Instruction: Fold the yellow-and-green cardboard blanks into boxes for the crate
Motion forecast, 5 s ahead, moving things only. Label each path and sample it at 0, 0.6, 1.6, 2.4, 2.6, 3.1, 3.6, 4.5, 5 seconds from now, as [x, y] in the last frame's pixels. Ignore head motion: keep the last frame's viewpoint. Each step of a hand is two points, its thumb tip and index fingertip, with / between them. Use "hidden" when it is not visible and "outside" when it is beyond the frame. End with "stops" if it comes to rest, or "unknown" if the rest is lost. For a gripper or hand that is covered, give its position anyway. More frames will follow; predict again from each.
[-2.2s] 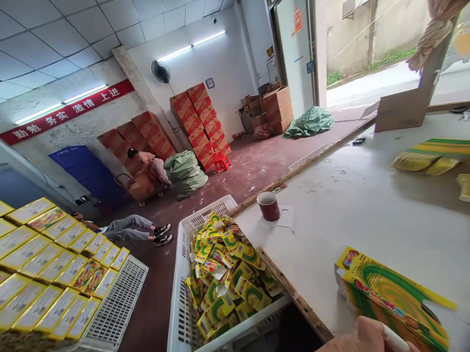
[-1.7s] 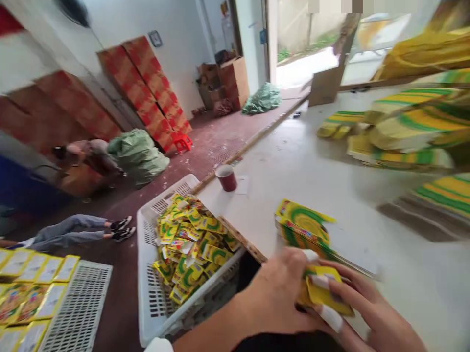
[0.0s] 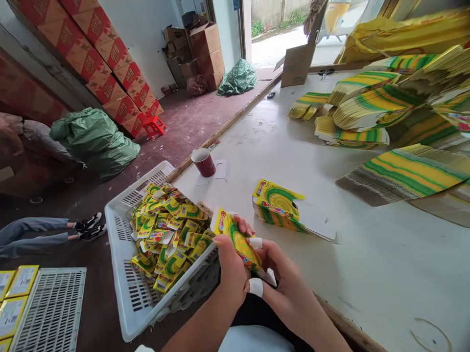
yellow-and-green cardboard box: [239, 243] [270, 259] [275, 259] [273, 253] [274, 252] hidden hidden hidden hidden
yellow-and-green cardboard box: [280, 200] [280, 200] [280, 200] [280, 200] [280, 200] [280, 198] [246, 244] [279, 258] [301, 273]
left hand: [206, 238]/[246, 221] [284, 310]/[266, 221] [278, 274]/[269, 234] [278, 273]/[267, 235] [280, 272]/[269, 234] [211, 223]/[193, 207] [225, 244]/[253, 220] [294, 294]/[273, 224] [294, 286]/[299, 251]
right hand: [250, 271]/[248, 246] [302, 269]/[282, 274] [290, 262]/[271, 244] [289, 264]/[276, 256] [290, 266]/[279, 251] [304, 220]/[298, 201] [263, 272]/[264, 241] [306, 265]/[285, 266] unknown

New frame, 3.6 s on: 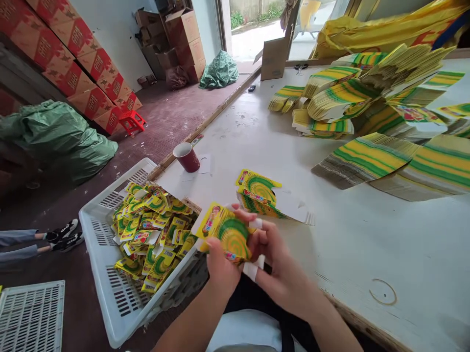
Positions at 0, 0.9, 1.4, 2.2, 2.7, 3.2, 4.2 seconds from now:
yellow-and-green cardboard box: [228, 235] [259, 243] [279, 255] [268, 243] [267, 245] [209, 202] [207, 197]
yellow-and-green cardboard box: [259, 188] [259, 188] [259, 188] [259, 188] [259, 188] [259, 188] [245, 234]
left hand: [206, 236]/[234, 211] [273, 275]/[254, 213] [276, 268]/[279, 236] [264, 260]/[262, 221] [268, 260]/[260, 226] [220, 213]/[199, 197] [259, 261]/[243, 216]
right hand: [246, 259]/[246, 229] [284, 247]/[266, 250] unknown

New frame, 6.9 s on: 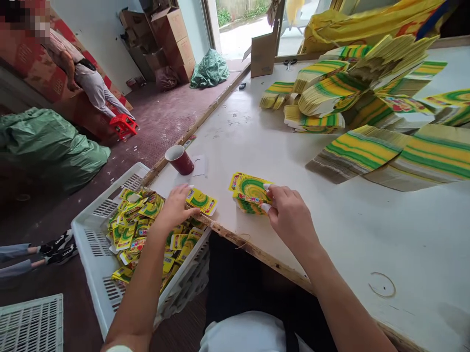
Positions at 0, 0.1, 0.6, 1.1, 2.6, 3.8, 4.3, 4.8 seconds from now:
yellow-and-green cardboard box: [201, 201] [203, 200] [169, 194] hidden hidden hidden hidden hidden
yellow-and-green cardboard box: [251, 188] [253, 186] [257, 185] [233, 222] [259, 246] [264, 250] [265, 243] [162, 210]
left hand: [199, 208]/[196, 189] [203, 206]/[203, 190] [170, 196]/[164, 196] [215, 265]/[229, 201] [202, 226]/[220, 199] [265, 258]/[259, 225] [258, 259]/[256, 226] [180, 219]/[148, 210]
right hand: [270, 203]/[261, 189] [272, 203]/[262, 190] [278, 205]/[271, 190] [270, 239]/[260, 221] [295, 242]/[272, 242] [271, 253]/[258, 229] [274, 258]/[264, 247] [275, 217]/[276, 201]

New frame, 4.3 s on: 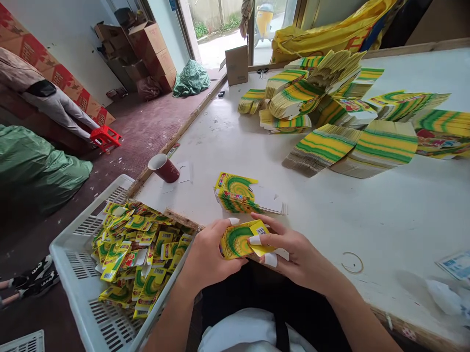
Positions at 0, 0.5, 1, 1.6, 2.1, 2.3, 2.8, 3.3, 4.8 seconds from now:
yellow-and-green cardboard box: [245, 240] [147, 221] hidden hidden hidden hidden hidden hidden hidden
yellow-and-green cardboard box: [237, 187] [237, 187] [226, 209] [238, 227] [238, 236] [236, 237] [236, 241] [255, 246] [181, 223]
left hand: [242, 257]/[238, 226] [165, 228]/[132, 222] [202, 244]/[207, 208] [223, 228]/[227, 214] [226, 234]/[227, 221] [226, 232]/[229, 229] [199, 238]/[208, 212] [260, 265]/[243, 228] [190, 235]/[172, 220]
right hand: [256, 253]/[246, 244] [253, 215]/[253, 200] [242, 232]/[245, 211] [244, 242]/[244, 234] [245, 255]/[248, 244] [241, 258]/[251, 249] [271, 238]/[258, 244] [264, 243]/[268, 207] [246, 228]/[247, 207]

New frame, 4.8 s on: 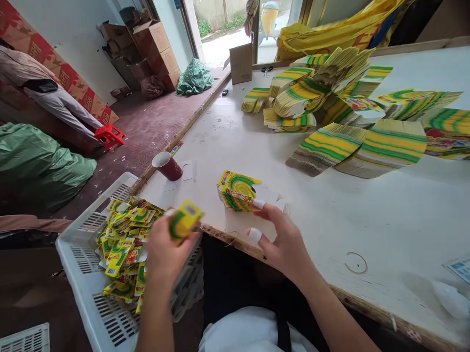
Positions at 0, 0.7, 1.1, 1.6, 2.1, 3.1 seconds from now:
yellow-and-green cardboard box: [185, 220] [149, 225] stops
yellow-and-green cardboard box: [239, 186] [207, 234] [223, 230] [236, 237] [252, 240] [236, 243]
left hand: [193, 233]/[175, 217] [187, 238]/[213, 208] [201, 227]/[226, 215] [250, 273]/[232, 214] [262, 262]/[240, 225] [238, 258]/[231, 230]
right hand: [249, 226]/[251, 205] [233, 258]/[228, 231] [235, 246]/[234, 231] [258, 247]/[244, 256] [260, 230]/[250, 224] [253, 247]/[233, 237]

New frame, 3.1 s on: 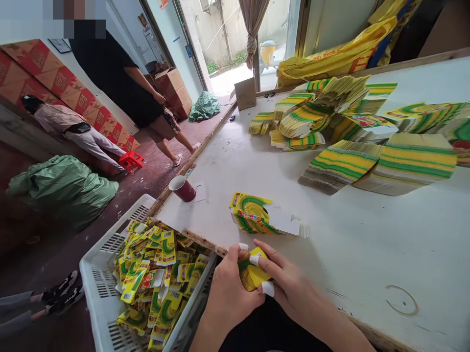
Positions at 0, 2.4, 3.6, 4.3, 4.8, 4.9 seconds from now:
yellow-and-green cardboard box: [251, 207] [251, 272] [264, 274] [255, 268] [250, 252] [247, 254]
left hand: [257, 287]/[247, 254] [251, 287]/[229, 236] [270, 277]/[258, 253] [264, 285]/[251, 244] [246, 259]/[227, 234] [237, 253]/[227, 236]
right hand: [273, 275]/[250, 262] [284, 266]/[270, 272] [268, 272]/[254, 252] [275, 276]/[257, 277] [271, 262]/[262, 253] [275, 262]/[261, 256]

